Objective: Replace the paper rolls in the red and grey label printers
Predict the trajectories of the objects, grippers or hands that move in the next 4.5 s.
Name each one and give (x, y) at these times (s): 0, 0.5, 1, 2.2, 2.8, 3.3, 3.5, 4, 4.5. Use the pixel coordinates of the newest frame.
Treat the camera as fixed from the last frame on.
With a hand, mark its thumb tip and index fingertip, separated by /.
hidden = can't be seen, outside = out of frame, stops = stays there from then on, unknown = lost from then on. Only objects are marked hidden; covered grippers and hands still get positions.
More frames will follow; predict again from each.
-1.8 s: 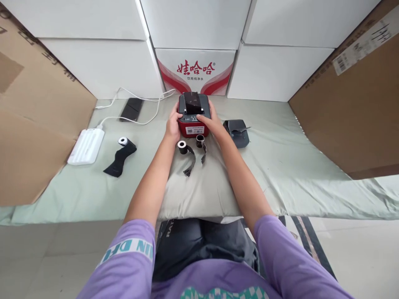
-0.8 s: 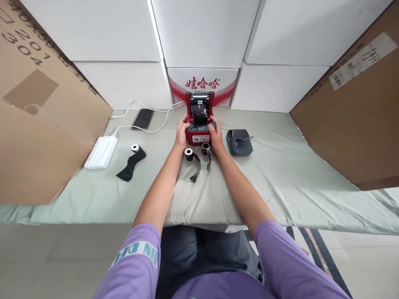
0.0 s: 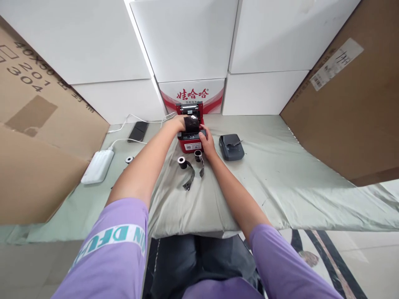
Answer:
black paper roll with white core and streaked tail: (191, 124) (187, 122) (152, 145) hidden hidden hidden hidden hidden (156, 154)
black paper roll with white core and dark tail: (182, 163) (182, 163) (182, 163) (192, 121) (195, 123) (195, 123) (195, 123) hidden hidden
left hand: (198, 117)/(195, 117) (188, 125)/(190, 119) (160, 150)/(158, 145) (189, 129)/(190, 126) (188, 115)/(191, 114) (191, 113)/(194, 105) (190, 115)/(195, 107) (187, 125)/(195, 120) (192, 133)/(196, 130)

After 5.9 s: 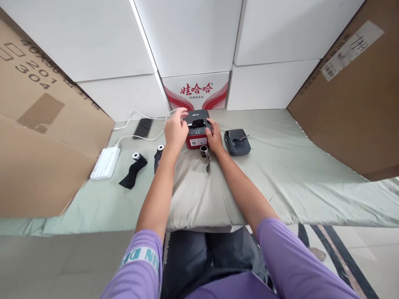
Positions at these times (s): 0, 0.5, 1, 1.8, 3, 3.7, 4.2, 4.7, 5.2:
left hand: (181, 122)/(187, 110) (186, 133)/(187, 135) (223, 143)/(229, 136) (235, 163)/(236, 157) (224, 157)/(223, 158) (224, 157)/(226, 158) (224, 157)/(226, 157) (224, 156)/(227, 153) (224, 154)/(227, 153)
right hand: (206, 128)/(206, 120) (206, 128)/(208, 118) (246, 109)/(247, 97) (252, 127)/(243, 127) (253, 128)/(244, 132) (253, 127)/(244, 132) (253, 127)/(244, 132) (252, 128)/(245, 131) (258, 133)/(250, 136)

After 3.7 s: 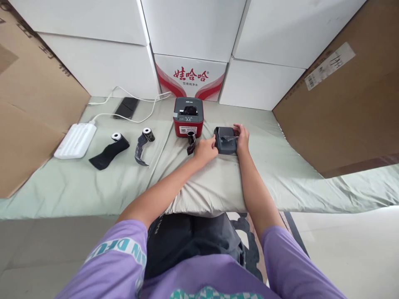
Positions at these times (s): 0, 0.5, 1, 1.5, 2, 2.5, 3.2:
left hand: (212, 148)/(214, 149) (212, 148)/(214, 149) (212, 148)/(215, 145) (213, 146)/(215, 145) (212, 145)/(215, 142) stops
right hand: (242, 123)/(233, 126) (242, 122)/(233, 126) (242, 123)/(234, 126) (246, 129)/(238, 131) (248, 129)/(238, 131) (239, 124)/(232, 120) (230, 130)/(226, 129)

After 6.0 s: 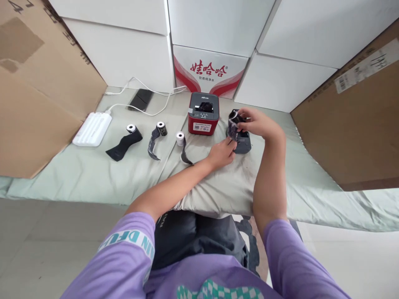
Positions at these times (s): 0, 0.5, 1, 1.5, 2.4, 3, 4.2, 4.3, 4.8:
black paper roll with hollow core: (234, 119) (241, 128) (238, 131) (240, 133) hidden hidden hidden hidden hidden
left hand: (231, 151)/(235, 150) (230, 150)/(234, 148) (230, 150)/(234, 147) (230, 149)/(233, 147) (229, 149)/(238, 139) (210, 118)/(211, 114) (190, 104)/(192, 103) (193, 103)/(197, 102) (195, 108)/(199, 107)
right hand: (238, 127)/(232, 119) (243, 131)/(240, 124) (239, 132)/(234, 127) (243, 116)/(241, 109) (234, 122)/(240, 132) (229, 107)/(231, 117) (214, 121)/(217, 114) stops

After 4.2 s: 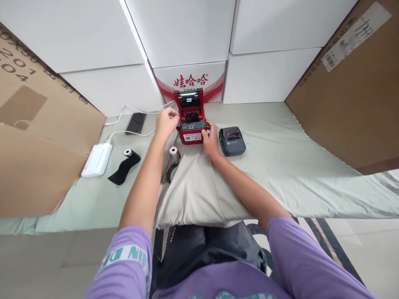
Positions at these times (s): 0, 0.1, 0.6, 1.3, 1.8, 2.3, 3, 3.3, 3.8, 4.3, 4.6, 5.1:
black paper roll with white core and streaked tail: (155, 147) (155, 147) (155, 147) (155, 147) (155, 147) (155, 147) (153, 127) (183, 111) (183, 119) (187, 118) (190, 118) hidden
black paper roll with white core and dark tail: (192, 117) (192, 117) (191, 114) (158, 143) (153, 132) (135, 150) (138, 157) stops
left hand: (178, 118)/(179, 116) (180, 116)/(185, 114) (184, 120)/(188, 118) (164, 143)/(157, 140) (155, 124)/(146, 129) (136, 145)/(125, 149) (157, 134)/(154, 127) (183, 113)/(176, 110) (182, 118)/(183, 114) unknown

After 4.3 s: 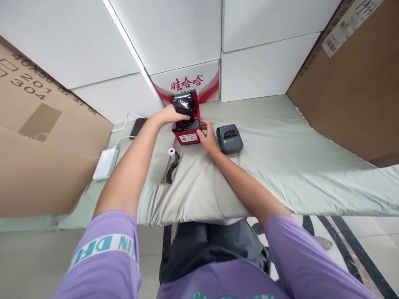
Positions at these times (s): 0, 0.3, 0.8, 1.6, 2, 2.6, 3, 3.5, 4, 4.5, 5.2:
right hand: (197, 130)/(200, 122) (197, 129)/(200, 122) (196, 130)/(200, 122) (202, 132)/(203, 124) (245, 120)/(241, 121) (241, 121)/(238, 121) (241, 121)/(237, 124) (243, 123)/(239, 126) (244, 124)/(237, 126) (233, 126)/(229, 127) (230, 136)/(227, 131)

